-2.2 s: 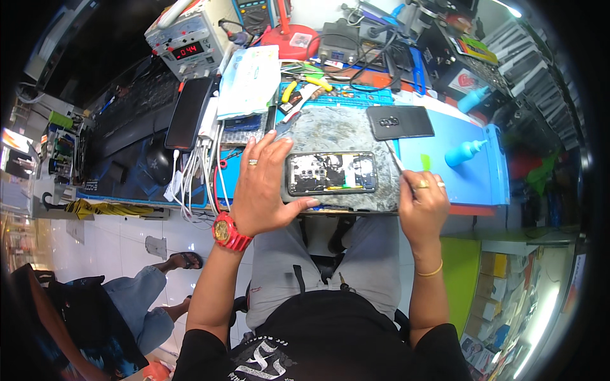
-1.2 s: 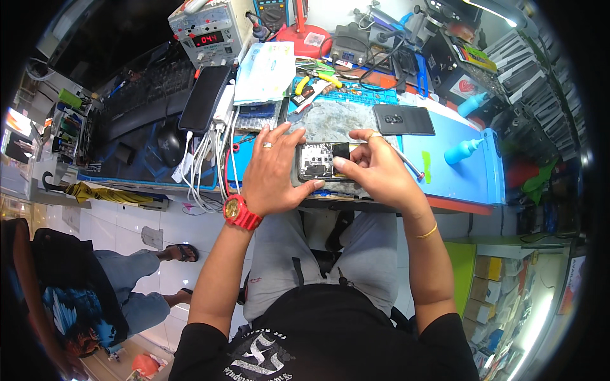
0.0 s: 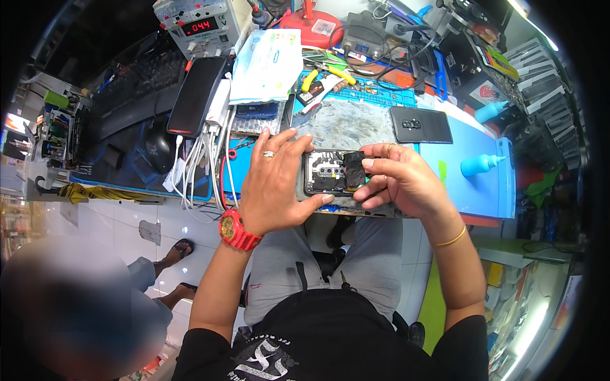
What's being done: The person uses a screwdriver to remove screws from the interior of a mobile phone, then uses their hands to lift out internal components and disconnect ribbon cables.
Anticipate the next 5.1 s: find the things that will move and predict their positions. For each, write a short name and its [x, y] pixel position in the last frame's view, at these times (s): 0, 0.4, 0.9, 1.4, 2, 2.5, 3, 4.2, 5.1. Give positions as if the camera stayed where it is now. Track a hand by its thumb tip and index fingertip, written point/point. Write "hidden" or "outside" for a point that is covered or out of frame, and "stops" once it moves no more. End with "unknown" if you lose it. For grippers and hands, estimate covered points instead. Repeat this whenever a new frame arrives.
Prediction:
opened smartphone: [345, 172] [346, 173] [346, 172] [346, 172] [342, 181] [350, 177] [350, 176] [332, 285] [332, 287]
black motherboard cover plate: [337, 170] [337, 171] [332, 171] [338, 169] [334, 179] [330, 176] [333, 175] [336, 260] [338, 260]
left hand: [326, 198]/[309, 135] [326, 197]/[311, 136] [326, 199]/[310, 144] [332, 208]/[329, 158] [326, 223]/[317, 163] [330, 210]/[309, 144] [306, 210]/[262, 162] [300, 240]/[354, 249] [311, 247]/[357, 261]
right hand: [365, 160]/[360, 154] [367, 151]/[359, 160] [359, 156]/[352, 167] [366, 171]/[376, 166] [373, 180]/[369, 169] [388, 189]/[387, 168] [376, 203]/[366, 153] [349, 292]/[350, 288] [343, 288]/[356, 291]

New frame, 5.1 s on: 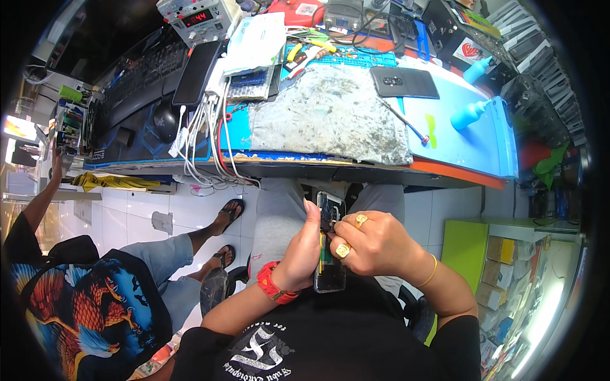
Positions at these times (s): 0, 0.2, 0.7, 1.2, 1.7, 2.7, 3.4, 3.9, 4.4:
opened smartphone: [327, 244] [327, 244] [326, 240] [319, 239] [325, 239] [325, 238] [324, 248] [323, 244] [311, 227]
black motherboard cover plate: [330, 213] [330, 213] [329, 211] [324, 209] [324, 213] [325, 209] [326, 209] [323, 207] [309, 204]
left hand: [303, 202]/[351, 217] [303, 201]/[350, 215] [304, 198]/[349, 214] [288, 191]/[344, 207] [292, 193]/[347, 203] [294, 192]/[348, 207] [298, 195]/[346, 206] [296, 193]/[346, 206] [264, 195]/[328, 190]
right hand: [336, 241]/[349, 245] [333, 243]/[348, 247] [334, 243]/[346, 244] [352, 230]/[357, 226] [347, 240]/[355, 234] [346, 222]/[351, 215] [334, 233]/[338, 228] [335, 232]/[338, 233] [345, 230]/[352, 215]

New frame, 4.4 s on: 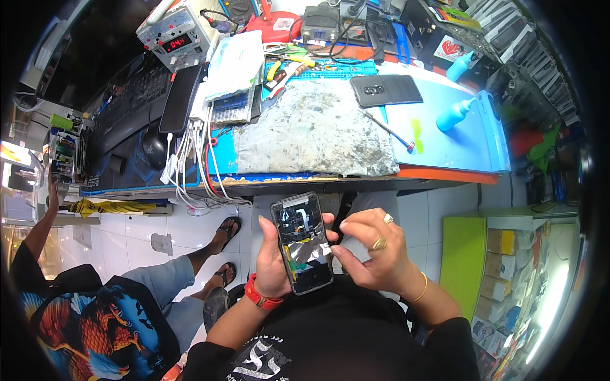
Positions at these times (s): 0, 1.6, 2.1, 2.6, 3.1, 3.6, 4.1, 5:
opened smartphone: [303, 244] [316, 255] [320, 254] [319, 254] [326, 259] [326, 263] [326, 263] [319, 258]
black motherboard cover plate: [299, 222] [316, 227] [319, 230] [319, 232] [323, 226] [325, 224] [323, 225] [320, 232]
left hand: [255, 217]/[317, 206] [282, 212]/[337, 223] [287, 212]/[338, 222] [286, 209]/[339, 221] [295, 215]/[347, 227] [298, 214]/[352, 238] [299, 214]/[348, 232] [269, 223]/[337, 222]
right hand: [336, 245]/[340, 231] [346, 248]/[347, 239] [348, 247]/[353, 245] [343, 251]/[346, 233] [340, 239]/[334, 231] [332, 251]/[326, 241] [332, 248]/[326, 244] [328, 261]/[325, 249]

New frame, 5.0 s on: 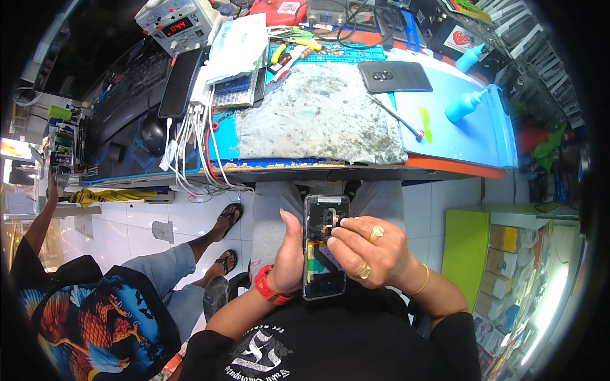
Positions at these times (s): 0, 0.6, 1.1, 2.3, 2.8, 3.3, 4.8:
opened smartphone: [323, 248] [321, 241] [322, 243] [276, 122] [277, 123] stops
thin silver screwdriver: [396, 115] [396, 115] [396, 115] [395, 105] [301, 118] [299, 116] [309, 105]
black motherboard cover plate: [324, 221] [324, 220] [324, 223] [275, 103] [276, 104] stops
left hand: [272, 211]/[342, 211] [262, 209]/[342, 208] [258, 210]/[340, 210] [235, 92]/[290, 84] [230, 92]/[289, 81] [234, 92]/[295, 86] [238, 86]/[299, 90]
right hand: [332, 251]/[330, 239] [334, 259]/[327, 251] [333, 266]/[324, 253] [402, 121]/[405, 119] [315, 137]/[317, 131] [309, 132]/[316, 130] [311, 111]/[306, 106]

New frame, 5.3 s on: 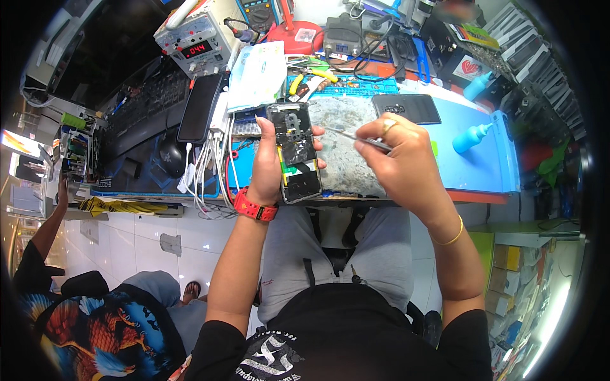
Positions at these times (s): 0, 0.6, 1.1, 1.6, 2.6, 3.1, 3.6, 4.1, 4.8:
opened smartphone: [295, 153] [310, 165] [298, 200] [324, 248] [318, 255] [318, 257] [307, 263] [312, 260] [304, 256]
thin silver screwdriver: [364, 141] [349, 150] [380, 138] [374, 153] stops
black motherboard cover plate: [294, 134] [311, 145] [294, 179] [326, 216] [387, 179] [388, 180] [383, 160] stops
left hand: [254, 117]/[307, 115] [288, 124]/[326, 138] [243, 162]/[308, 155] [283, 198]/[348, 212] [268, 218]/[337, 214] [333, 278]/[334, 228] [323, 276]/[325, 232] [323, 278]/[328, 233] [253, 231]/[314, 218]
right hand: [361, 143]/[362, 136] [353, 152]/[354, 147] [371, 176]/[373, 157] [345, 230]/[349, 224] [406, 181]/[399, 171] [407, 180]/[401, 171] [404, 170]/[418, 150] [341, 265]/[328, 253] [316, 298]/[319, 258]

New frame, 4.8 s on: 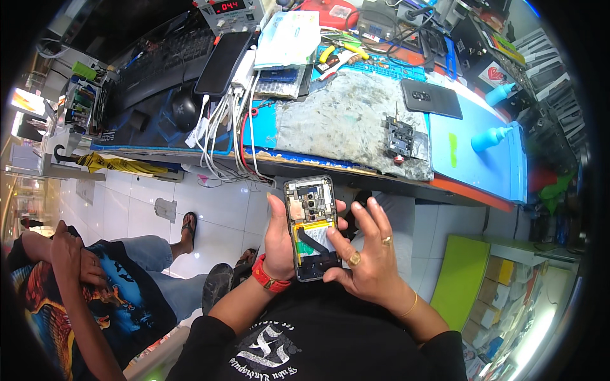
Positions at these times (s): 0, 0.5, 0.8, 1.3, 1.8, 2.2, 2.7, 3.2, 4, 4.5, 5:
opened smartphone: [313, 229] [308, 228] [305, 228] [318, 235] [320, 230] [321, 227] [320, 224] [319, 236] [324, 241] [323, 242] [318, 232]
left hand: [261, 196]/[328, 189] [252, 203]/[318, 186] [245, 207]/[309, 184] [275, 220]/[343, 207] [285, 235]/[335, 204] [295, 240]/[335, 205] [299, 249]/[323, 199] [273, 230]/[338, 206] [283, 249]/[341, 214] [287, 243]/[339, 210] [273, 217]/[341, 204]
right hand: [319, 275]/[328, 232] [323, 282]/[333, 248] [326, 274]/[335, 247] [323, 252]/[326, 243] [321, 242]/[325, 239] [323, 244]/[326, 238] [321, 247]/[323, 239] [340, 242]/[345, 237] [339, 232]/[343, 220] [346, 231]/[345, 214] [324, 254]/[326, 244]

